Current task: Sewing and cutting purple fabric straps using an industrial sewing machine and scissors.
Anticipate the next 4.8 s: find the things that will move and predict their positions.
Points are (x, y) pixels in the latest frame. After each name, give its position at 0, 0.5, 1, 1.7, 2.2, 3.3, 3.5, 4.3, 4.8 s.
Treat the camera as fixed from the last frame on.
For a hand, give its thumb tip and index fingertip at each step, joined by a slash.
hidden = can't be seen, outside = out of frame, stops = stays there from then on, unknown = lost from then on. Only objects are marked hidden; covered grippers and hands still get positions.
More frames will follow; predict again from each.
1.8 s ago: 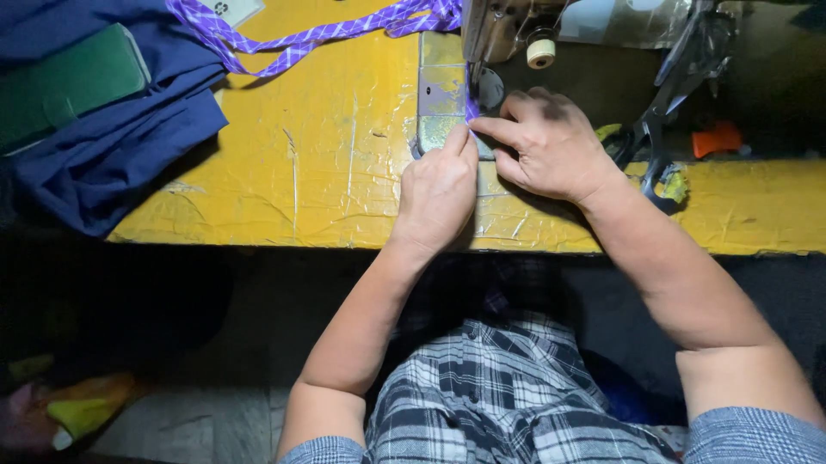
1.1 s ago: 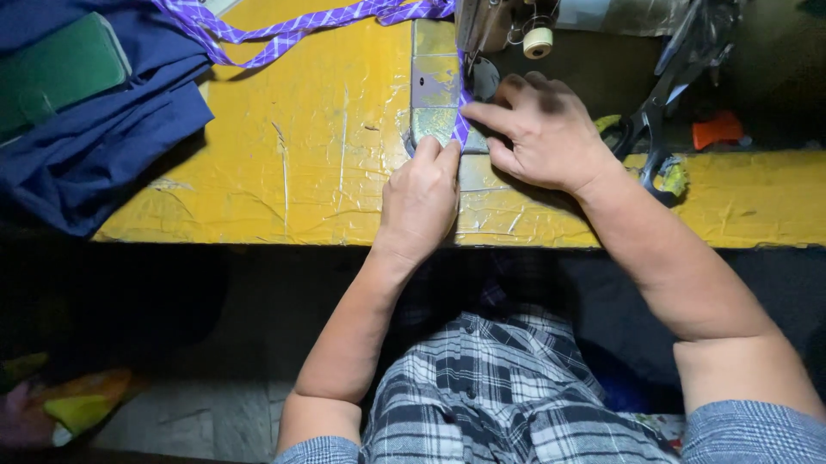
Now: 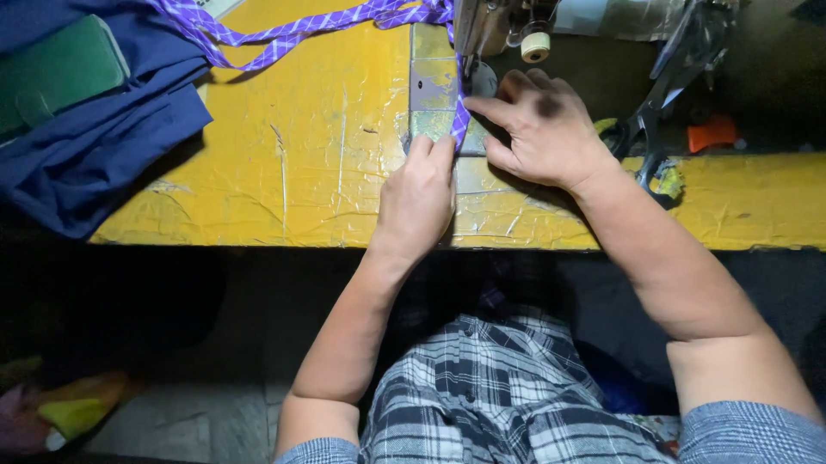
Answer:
left hand: (449, 167)/(448, 154) (439, 167)/(447, 132) (455, 163)/(446, 169) (457, 153)/(463, 136) (463, 150)/(458, 141) (451, 156)/(460, 138) (452, 150)/(460, 132) (439, 165)/(448, 151) (448, 152)/(460, 136)
right hand: (483, 131)/(464, 97) (484, 141)/(460, 122) (486, 147)/(458, 124) (489, 151)/(462, 117) (489, 136)/(464, 104) (484, 154)/(467, 118) (481, 156)/(461, 119) (481, 162)/(460, 132) (484, 157)/(466, 118)

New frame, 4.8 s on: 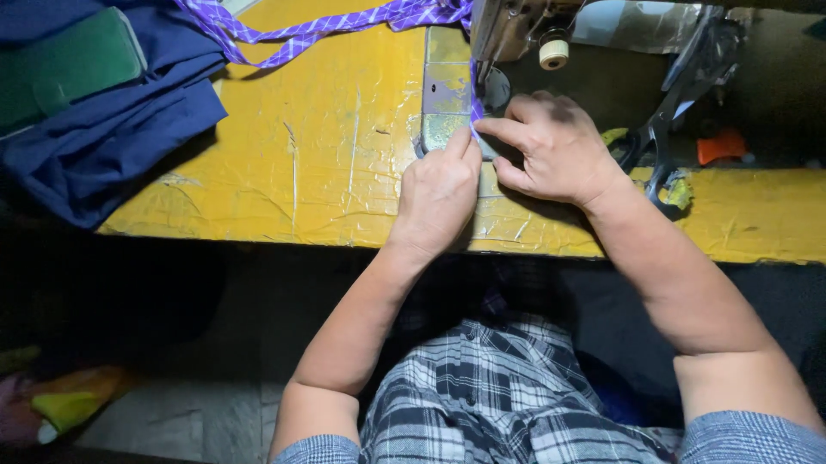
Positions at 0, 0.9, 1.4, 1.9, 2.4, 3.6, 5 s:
left hand: (460, 157)/(472, 142) (450, 167)/(461, 157) (461, 158)/(470, 138) (456, 170)/(459, 163) (461, 169)/(463, 139) (458, 174)/(455, 170) (470, 155)/(471, 137)

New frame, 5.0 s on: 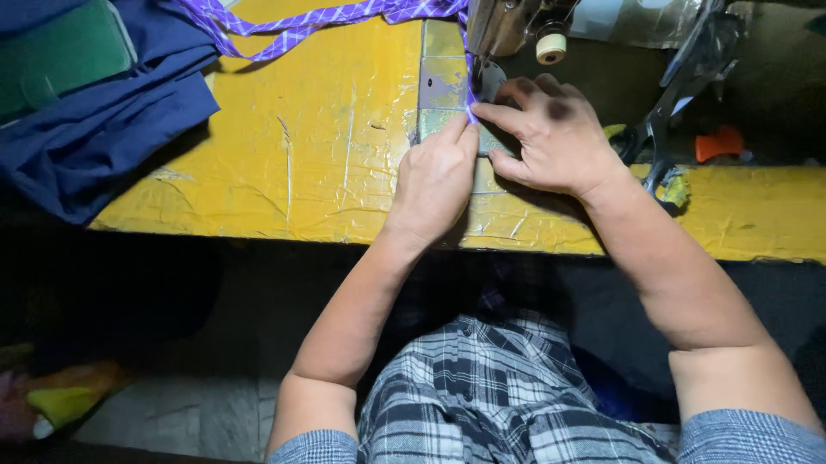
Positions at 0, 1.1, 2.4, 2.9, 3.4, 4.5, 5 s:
purple plaid fabric strap: (470, 103) (472, 105) (473, 107) (473, 103) (466, 122) (474, 107) (470, 100)
left hand: (470, 151)/(471, 132) (468, 157)/(468, 152) (465, 160)/(468, 139) (474, 149)/(471, 138) (452, 167)/(449, 166) (465, 160)/(467, 147) (464, 163)/(469, 127)

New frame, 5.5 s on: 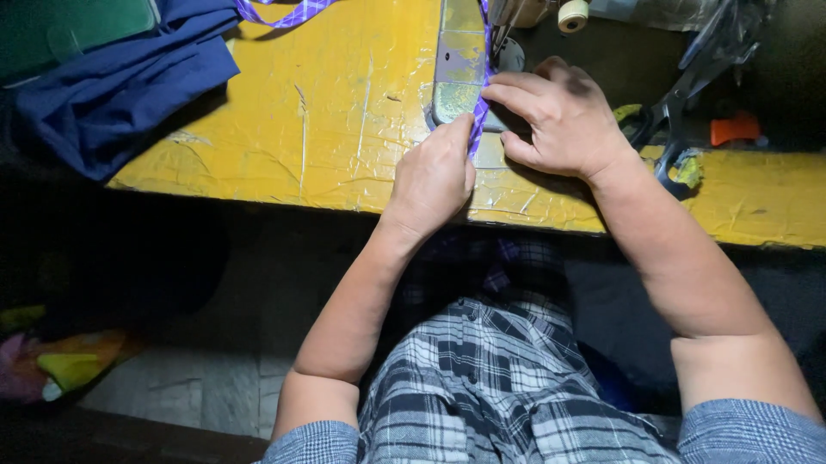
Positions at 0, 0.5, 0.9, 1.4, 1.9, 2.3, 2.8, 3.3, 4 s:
purple plaid fabric strap: (481, 106) (484, 89) (490, 83) (490, 85) (491, 81) (486, 102) (490, 88) (490, 79) (485, 102)
left hand: (461, 158)/(470, 121) (468, 161)/(474, 133) (469, 157)/(475, 135) (475, 142)/(480, 131) (486, 130)/(487, 106) (471, 149)/(472, 127) (477, 146)/(481, 122) (485, 129)/(487, 110) (467, 156)/(477, 135)
right hand: (504, 129)/(486, 88) (506, 130)/(481, 97) (505, 139)/(483, 108) (503, 140)/(488, 99) (503, 127)/(490, 91) (505, 128)/(493, 82) (505, 133)/(491, 100) (505, 129)/(490, 90) (505, 130)/(493, 83)

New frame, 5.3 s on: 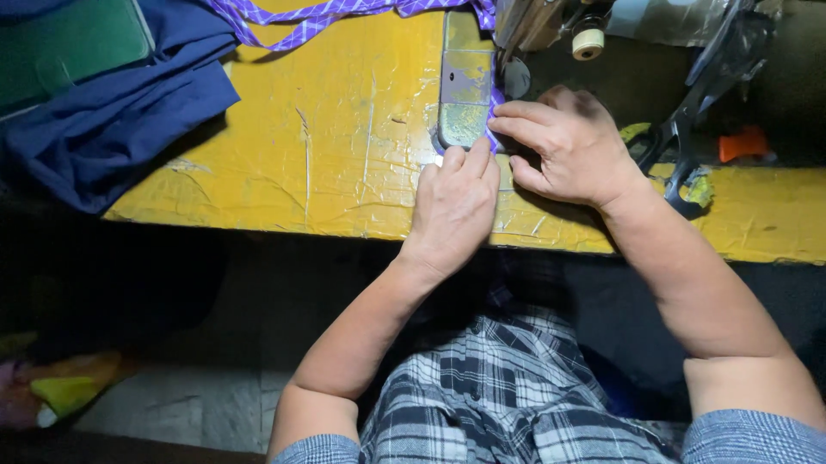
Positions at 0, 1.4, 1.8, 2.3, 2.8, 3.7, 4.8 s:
purple plaid fabric strap: (496, 99) (494, 101) (492, 119) (498, 104) (497, 98) (498, 99) (494, 105)
left hand: (487, 178)/(487, 173) (489, 142)/(484, 132) (478, 167)/(479, 148) (479, 165)/(481, 159) (486, 150)/(489, 126) (479, 167)/(484, 152) (485, 157)/(484, 149)
right hand: (511, 155)/(492, 123) (510, 149)/(500, 99) (512, 148)/(500, 101) (510, 159)/(493, 131) (511, 153)/(499, 110) (513, 152)/(489, 119) (515, 142)/(501, 104)

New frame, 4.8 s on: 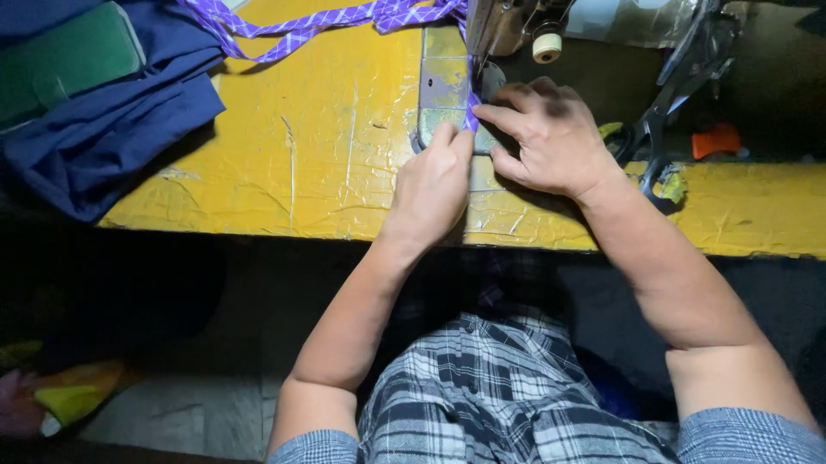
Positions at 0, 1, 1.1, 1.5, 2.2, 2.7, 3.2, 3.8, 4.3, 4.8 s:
left hand: (465, 159)/(464, 151) (471, 154)/(469, 145) (472, 153)/(470, 145) (457, 171)/(457, 162) (455, 173)/(465, 148) (471, 149)/(471, 137) (458, 163)/(454, 160) (462, 165)/(461, 162) (460, 148)/(473, 137) (445, 173)/(453, 161)
right hand: (493, 143)/(477, 107) (494, 149)/(478, 119) (493, 148)/(475, 119) (494, 143)/(475, 115) (493, 167)/(473, 131) (494, 147)/(478, 116) (491, 142)/(476, 109) (494, 154)/(474, 126) (493, 159)/(472, 119) (489, 159)/(470, 118)

